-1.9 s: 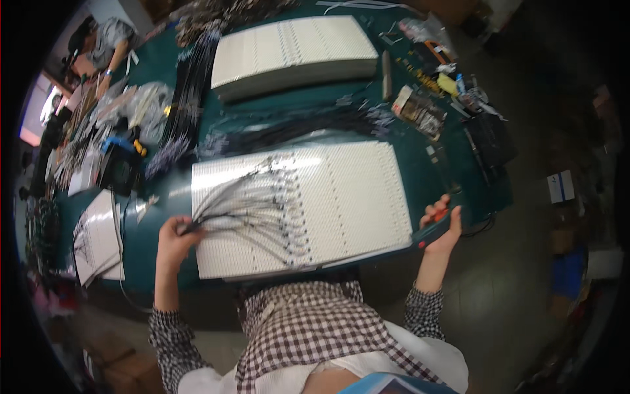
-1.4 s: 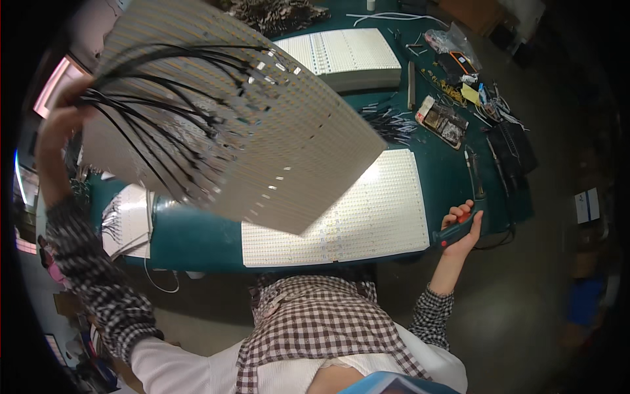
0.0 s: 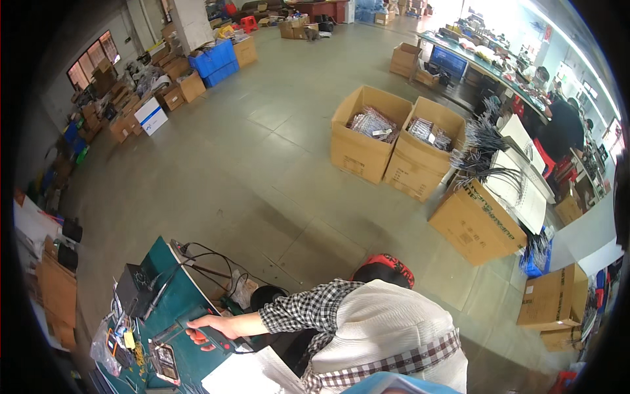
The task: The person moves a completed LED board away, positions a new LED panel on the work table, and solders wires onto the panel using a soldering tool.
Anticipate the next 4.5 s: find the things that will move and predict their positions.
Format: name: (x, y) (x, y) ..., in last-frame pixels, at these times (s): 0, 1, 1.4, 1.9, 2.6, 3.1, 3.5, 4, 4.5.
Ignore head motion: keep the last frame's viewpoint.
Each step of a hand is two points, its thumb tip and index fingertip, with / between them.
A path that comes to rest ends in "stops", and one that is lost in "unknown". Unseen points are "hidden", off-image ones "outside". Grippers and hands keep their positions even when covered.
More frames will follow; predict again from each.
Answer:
green soldering gun: (192, 323) (194, 324) (193, 327) (204, 338) hidden hidden (207, 364) stops
white LED panel: (251, 377) (251, 377) (251, 377) outside outside outside outside outside outside
left hand: outside outside/(235, 393) outside outside outside outside outside outside outside
right hand: (186, 324)/(189, 334) (184, 327)/(189, 336) (184, 330)/(189, 339) (197, 334)/(200, 344) (194, 392)/(204, 393) (163, 346)/(174, 354) (203, 359)/(211, 364) (204, 354)/(212, 362) (210, 359)/(218, 365)

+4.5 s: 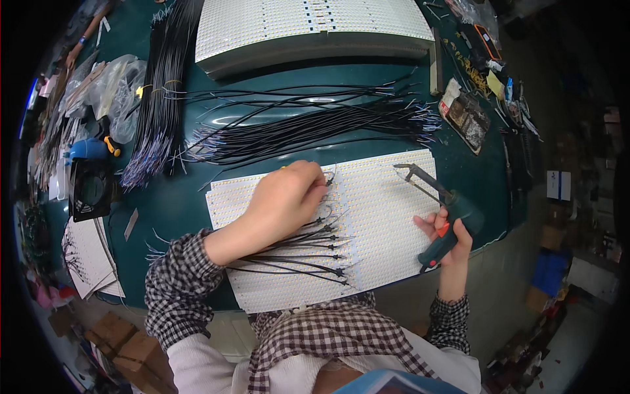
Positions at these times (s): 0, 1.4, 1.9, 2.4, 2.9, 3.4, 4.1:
green soldering gun: (453, 207) (437, 203) (437, 204) (429, 207) (420, 215) (415, 220) (414, 223)
left hand: (320, 193)/(312, 186) (326, 174)/(321, 168) (323, 172)/(323, 167) (323, 176)/(319, 171) stops
right hand: (458, 219)/(442, 212) (430, 225)/(423, 201) (430, 228)/(424, 203) (421, 231)/(416, 206) (407, 240)/(407, 215) (398, 246)/(403, 222) (393, 252)/(399, 230)

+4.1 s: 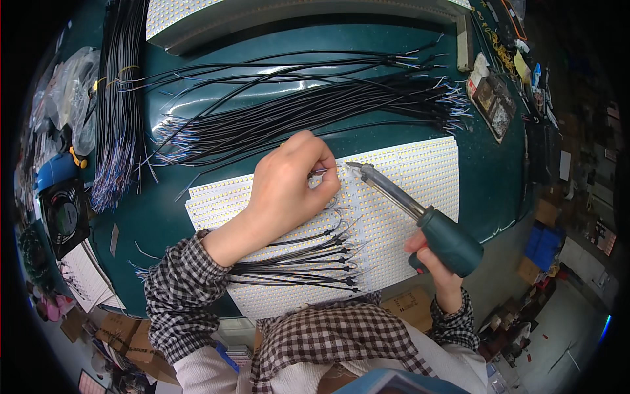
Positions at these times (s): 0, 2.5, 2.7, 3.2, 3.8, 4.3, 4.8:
green soldering gun: (431, 223) (423, 231) (430, 228) (451, 221) (446, 246) (450, 243) (454, 230)
small bunch of black wires: (274, 256) (274, 256) (274, 256) (274, 258) (244, 268) (244, 268) (279, 273)
left hand: (328, 170)/(323, 166) (325, 173)/(323, 166) (328, 176)/(323, 169) (326, 171)/(323, 163) (355, 191)/(364, 189) (350, 197)/(353, 186) (329, 197)/(317, 188)
right hand: (407, 254)/(415, 230) (398, 258)/(412, 231) (402, 256)/(416, 230) (438, 252)/(427, 237) (435, 281)/(418, 247) (440, 273)/(424, 246) (446, 258)/(433, 228)

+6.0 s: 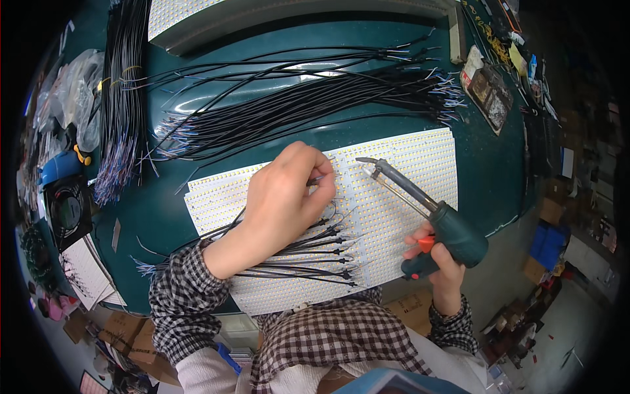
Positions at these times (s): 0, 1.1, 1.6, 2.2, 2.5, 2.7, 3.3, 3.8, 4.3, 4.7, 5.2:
green soldering gun: (443, 218) (441, 219) (434, 224) (426, 228) (425, 229) (423, 229) (429, 228) (436, 230) (444, 234) (442, 234) (435, 235)
left hand: (327, 178)/(322, 173) (324, 175)/(319, 172) (324, 175)/(320, 173) (324, 177)/(321, 175) (322, 176)/(320, 173) (322, 176)/(320, 173) (324, 178)/(321, 174) (320, 180)/(319, 176) (329, 196)/(326, 189) (326, 185)/(321, 181) (329, 188)/(325, 186)
right hand: (436, 247)/(422, 219) (432, 247)/(422, 222) (419, 254)/(417, 227) (403, 258)/(410, 237) (401, 259)/(408, 242) (398, 259)/(407, 239) (401, 261)/(410, 238) (414, 257)/(414, 233) (425, 263)/(417, 246) (425, 264)/(416, 248) (413, 265)/(418, 236)

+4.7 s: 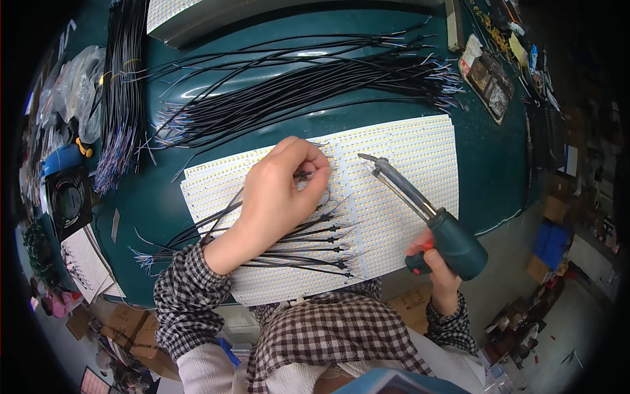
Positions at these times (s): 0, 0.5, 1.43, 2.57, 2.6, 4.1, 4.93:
green soldering gun: (442, 224) (435, 225) (425, 231) (428, 233) (428, 233) (448, 228) (443, 230)
small bunch of black wires: (271, 253) (269, 255) (268, 254) (269, 255) (269, 255) (239, 236) (242, 230)
left hand: (321, 172)/(316, 168) (324, 175)/(319, 172) (323, 174)/(320, 173) (322, 175)/(319, 172) (322, 175)/(319, 173) (321, 193)/(324, 188) (326, 186)/(324, 181)
right hand: (424, 254)/(415, 238) (412, 256)/(417, 227) (401, 257)/(410, 238) (397, 261)/(406, 241) (398, 261)/(408, 241) (430, 255)/(423, 233) (427, 258)/(422, 231)

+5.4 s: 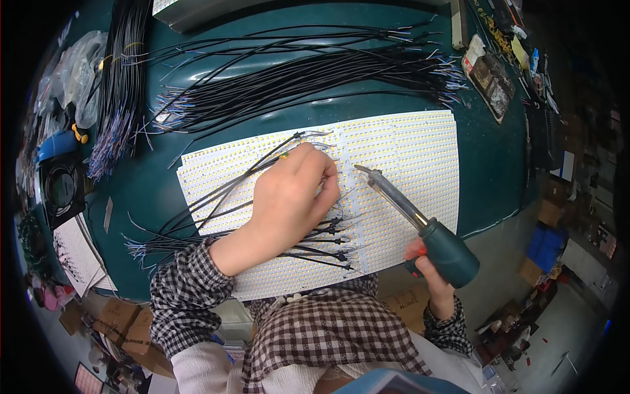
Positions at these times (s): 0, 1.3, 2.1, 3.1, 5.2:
green soldering gun: (434, 233) (420, 237) (430, 235) (439, 238) (416, 249)
right hand: (405, 260)/(414, 243) (394, 261)/(406, 243) (400, 262)/(410, 242) (422, 260)/(417, 240) (390, 272)/(404, 252)

